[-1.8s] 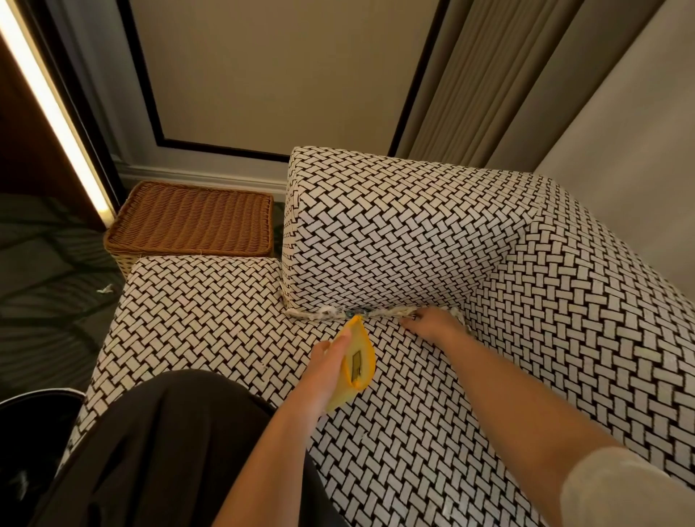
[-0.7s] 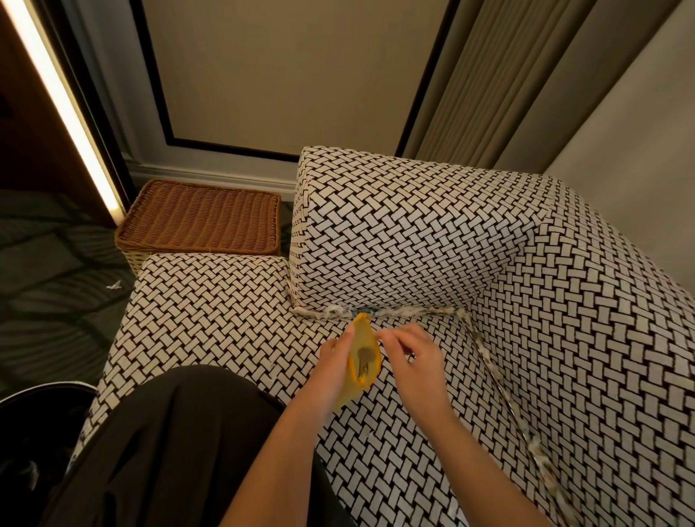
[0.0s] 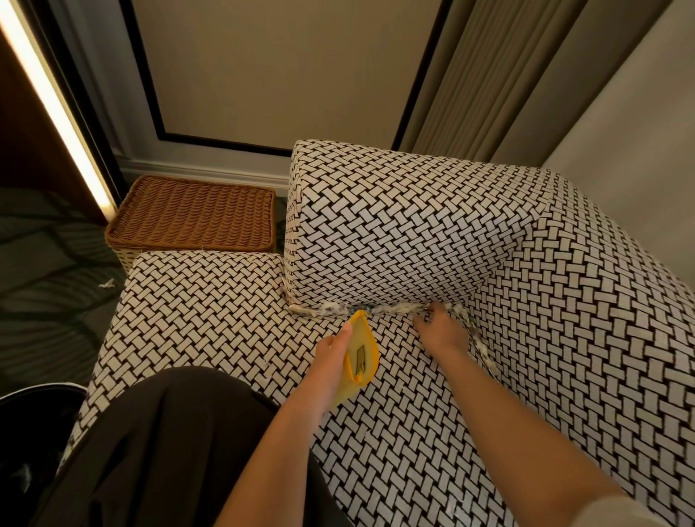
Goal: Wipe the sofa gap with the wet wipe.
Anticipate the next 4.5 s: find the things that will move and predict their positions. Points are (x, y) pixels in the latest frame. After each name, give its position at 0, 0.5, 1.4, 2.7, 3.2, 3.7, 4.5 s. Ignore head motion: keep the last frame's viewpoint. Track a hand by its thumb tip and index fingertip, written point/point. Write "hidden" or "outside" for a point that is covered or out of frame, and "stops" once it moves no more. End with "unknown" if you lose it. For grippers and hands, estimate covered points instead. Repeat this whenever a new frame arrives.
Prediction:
right hand: (417, 313)/(433, 305) (412, 311)/(422, 305) (411, 312)/(422, 306) (406, 327)/(400, 342) (416, 330)/(413, 325) (425, 311)/(438, 312) (430, 310)/(441, 314)

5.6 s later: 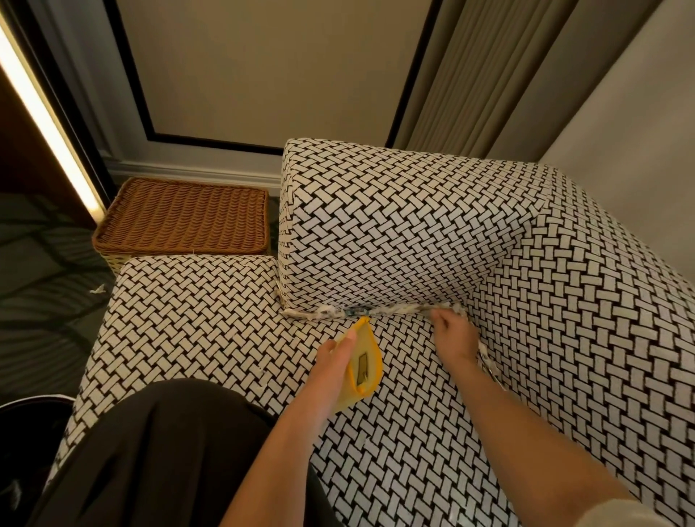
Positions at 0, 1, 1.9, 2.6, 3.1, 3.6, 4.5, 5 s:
left hand: (347, 329)/(340, 342) (346, 331)/(337, 346) (350, 331)/(337, 344) (360, 331)/(344, 339) (356, 328)/(346, 341) (354, 331)/(345, 344) (360, 332)/(345, 337) (361, 334)/(345, 338)
right hand: (435, 311)/(429, 311) (438, 329)/(445, 313) (440, 310)/(441, 308) (440, 326)/(434, 335) (389, 340)/(380, 347) (462, 333)/(466, 327) (465, 319)/(467, 319) (464, 320)/(464, 322)

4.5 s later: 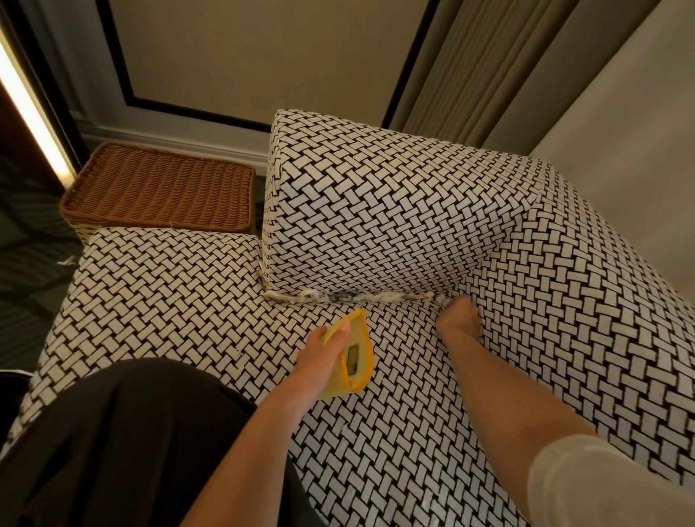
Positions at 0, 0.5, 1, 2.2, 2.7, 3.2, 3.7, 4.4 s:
yellow zip pouch: (351, 354) (352, 354) (351, 354) (365, 377) stops
left hand: (343, 318)/(328, 323) (345, 319)/(328, 323) (345, 313)/(329, 323) (354, 343)/(347, 348) (352, 345)/(350, 350) (361, 343)/(353, 349) (348, 342)/(338, 355) (353, 340)/(340, 348)
right hand: (449, 310)/(450, 310) (448, 311)/(447, 314) (437, 288)/(431, 294) (453, 338)/(457, 329) (444, 326)/(448, 326) (450, 330)/(449, 328) (423, 343)/(415, 355) (452, 354)/(453, 342)

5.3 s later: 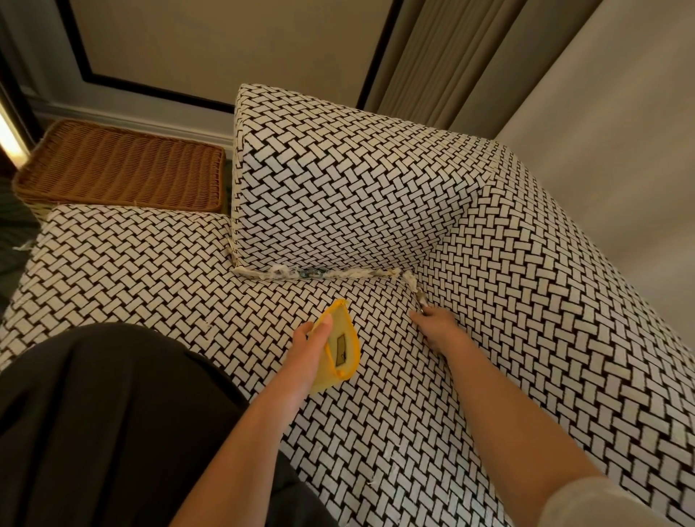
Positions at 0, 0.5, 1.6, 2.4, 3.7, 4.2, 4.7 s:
yellow zip pouch: (338, 346) (338, 346) (337, 346) (338, 346) (347, 362) (354, 383) (352, 383)
left hand: (320, 314)/(312, 326) (318, 315)/(311, 326) (319, 316)/(315, 332) (319, 315)/(316, 332) (332, 328)/(325, 335) (344, 354)/(332, 349) (340, 353)/(332, 350)
right hand: (409, 312)/(415, 316) (410, 313)/(404, 320) (415, 318)/(424, 311) (413, 320)/(416, 325) (400, 348)/(388, 357) (423, 354)/(417, 351) (443, 339)/(443, 342)

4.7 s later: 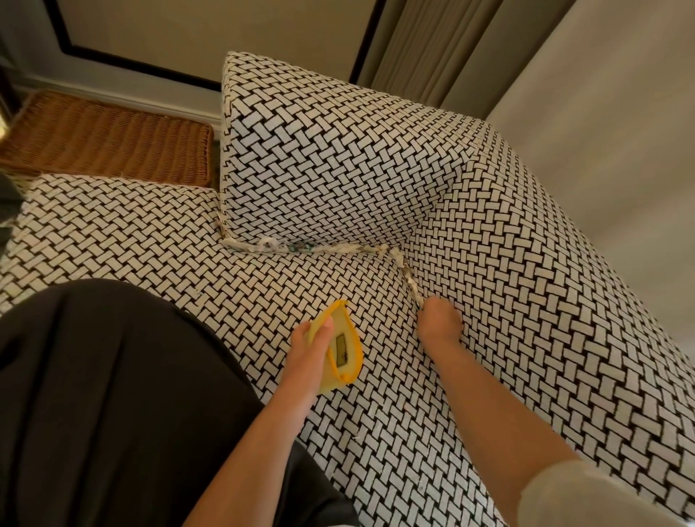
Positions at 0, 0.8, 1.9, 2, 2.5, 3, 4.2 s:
left hand: (327, 316)/(320, 316) (329, 316)/(322, 315) (339, 324)/(324, 319) (340, 324)/(324, 319) (337, 323)/(325, 318) (338, 324)/(325, 321) (344, 326)/(326, 320)
right hand: (427, 311)/(427, 314) (415, 292)/(413, 304) (421, 337)/(416, 338) (432, 336)/(432, 334) (431, 331)/(433, 332) (434, 327)/(437, 331) (353, 334)/(353, 366)

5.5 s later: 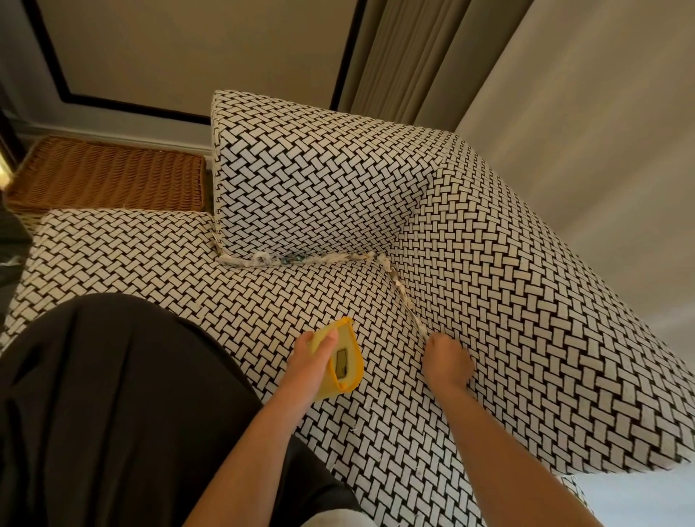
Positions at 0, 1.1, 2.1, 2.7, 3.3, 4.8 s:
yellow zip pouch: (338, 359) (339, 359) (342, 367) (345, 383) (345, 389) (349, 392)
silver coin: hidden hidden (428, 354) (357, 374) hidden hidden
left hand: (332, 328)/(319, 327) (332, 328)/(323, 329) (327, 334)/(323, 344) (350, 343)/(330, 347) (335, 347)/(324, 355) (349, 351)/(340, 363)
right hand: (430, 340)/(432, 346) (417, 354)/(417, 357) (430, 349)/(431, 357) (363, 369)/(360, 382) (454, 394)/(449, 392) (374, 369)/(370, 384)

